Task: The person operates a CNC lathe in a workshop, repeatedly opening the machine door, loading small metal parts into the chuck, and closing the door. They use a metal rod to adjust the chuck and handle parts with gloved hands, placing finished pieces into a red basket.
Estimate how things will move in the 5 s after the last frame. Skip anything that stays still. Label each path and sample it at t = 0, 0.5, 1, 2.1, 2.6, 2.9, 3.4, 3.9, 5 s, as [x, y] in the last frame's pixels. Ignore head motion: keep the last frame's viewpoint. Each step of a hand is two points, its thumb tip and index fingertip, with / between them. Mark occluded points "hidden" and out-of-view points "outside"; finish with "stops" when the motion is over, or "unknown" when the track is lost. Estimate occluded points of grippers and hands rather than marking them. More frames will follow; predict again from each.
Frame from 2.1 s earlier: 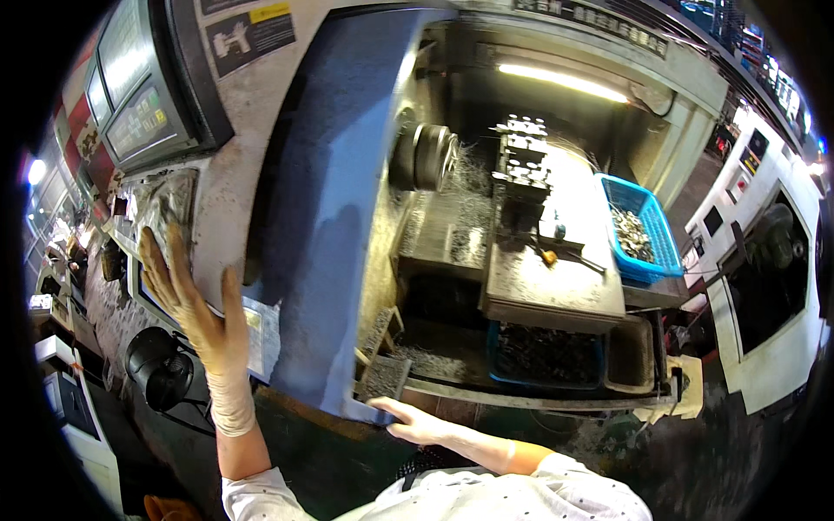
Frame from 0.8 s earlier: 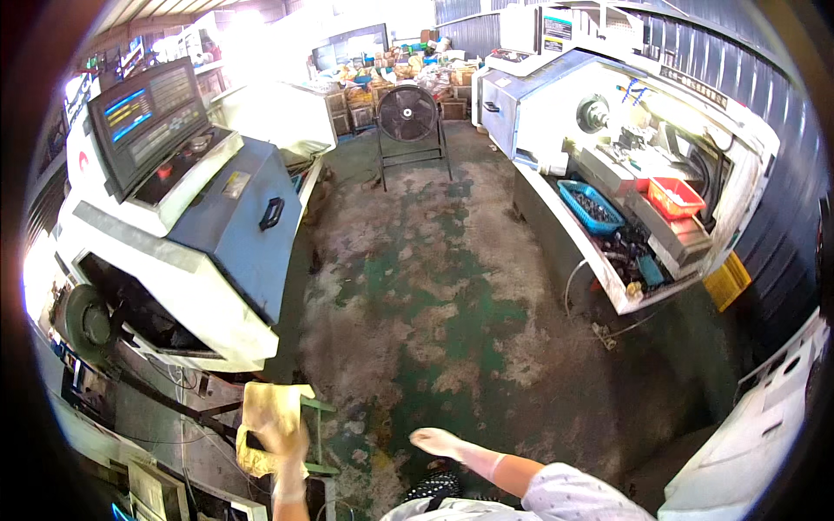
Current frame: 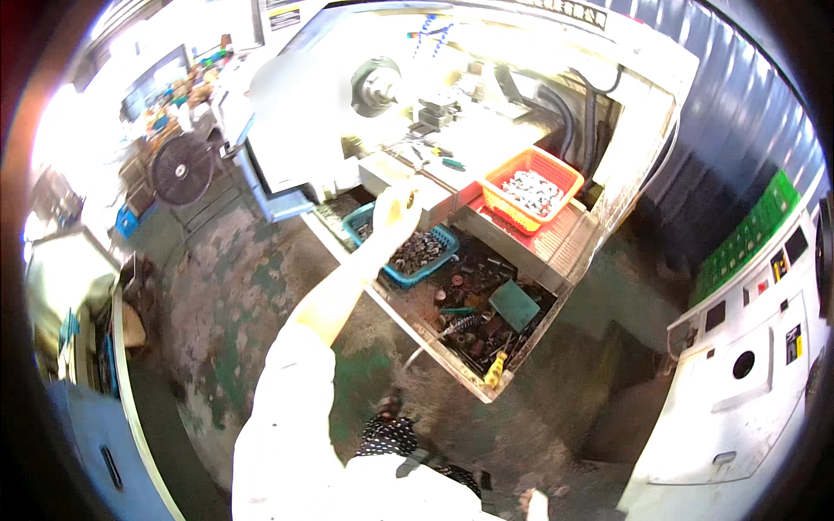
slim metal rod tool: hidden [421, 161] [478, 179] hidden hidden hidden hidden hidden outside
left hand: [414, 198]/[418, 188] [432, 171]/[424, 168] [461, 175]/[469, 181] unknown
right hand: [534, 489]/[527, 491] [490, 491]/[484, 492] outside/[513, 518] unknown

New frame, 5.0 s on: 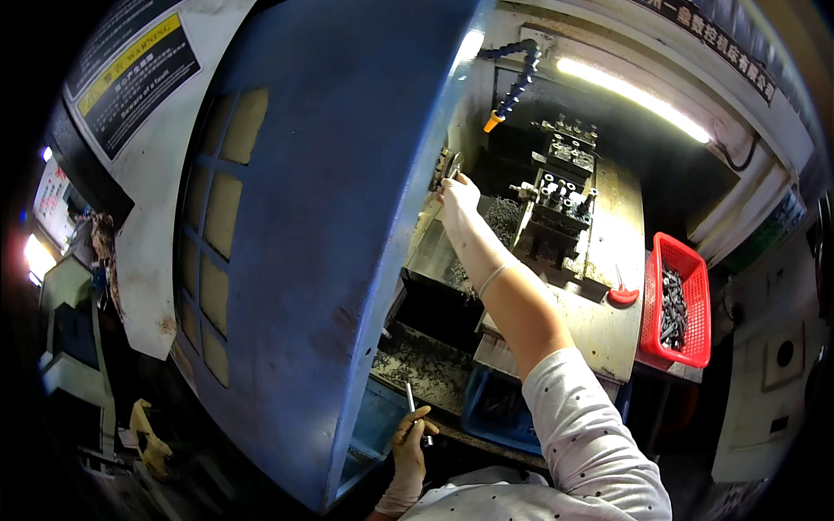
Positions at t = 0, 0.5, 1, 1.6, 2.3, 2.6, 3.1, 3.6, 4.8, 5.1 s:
slim metal rod tool: [412, 401] [413, 395] [438, 465] [415, 507] [321, 496] [311, 498] [309, 513] outside outside outside
small machined metal part: [452, 169] [424, 291] [473, 485] outside [327, 506] [314, 508] outside outside outside outside
air blow gun with hose: hidden hidden hidden [625, 421] outside outside outside outside outside outside
left hand: [421, 421]/[428, 410] [425, 408]/[433, 399] [440, 464]/[446, 455] [424, 505]/[427, 500] [337, 493]/[342, 489] [330, 498]/[333, 495] [327, 513]/[330, 509] outside outside outside/[327, 519]
right hand: [441, 179]/[444, 169] [435, 314]/[431, 286] [598, 433]/[609, 417] [619, 424]/[635, 410] outside outside outside outside outside outside

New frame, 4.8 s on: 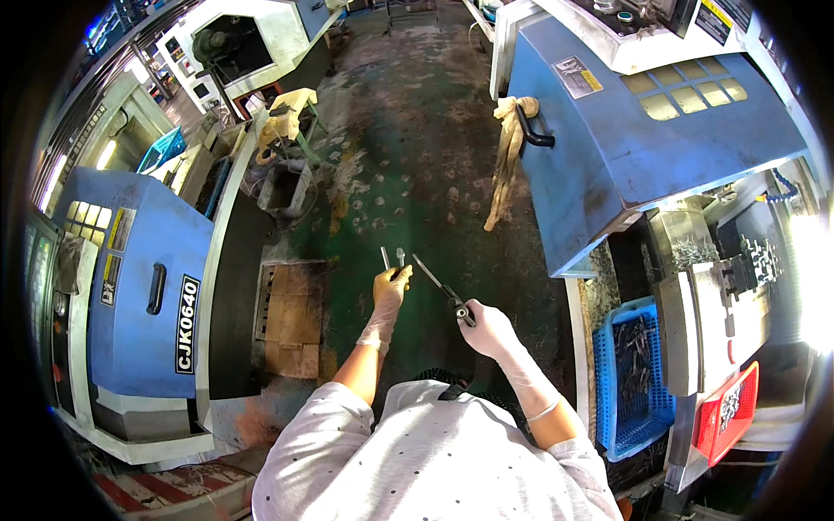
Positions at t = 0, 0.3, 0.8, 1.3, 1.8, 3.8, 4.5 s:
slim metal rod tool: [386, 260] [414, 254] [413, 255] hidden hidden hidden [428, 317]
small machined metal part: [400, 259] [424, 257] [417, 269] hidden hidden hidden hidden
air blow gun with hose: [455, 302] [469, 305] [544, 317] [706, 221] [694, 211] [696, 213] [621, 414]
left hand: [410, 268]/[410, 274] [428, 266]/[432, 271] [419, 246]/[421, 250] [375, 305]/[374, 311] [384, 309]/[383, 316] [392, 312]/[395, 321] [434, 316]/[428, 325]
right hand: [461, 319]/[467, 311] [472, 321]/[477, 314] [540, 338]/[541, 325] [707, 208]/[701, 208] [693, 197]/[688, 198] [691, 201]/[686, 201] [600, 427]/[605, 425]

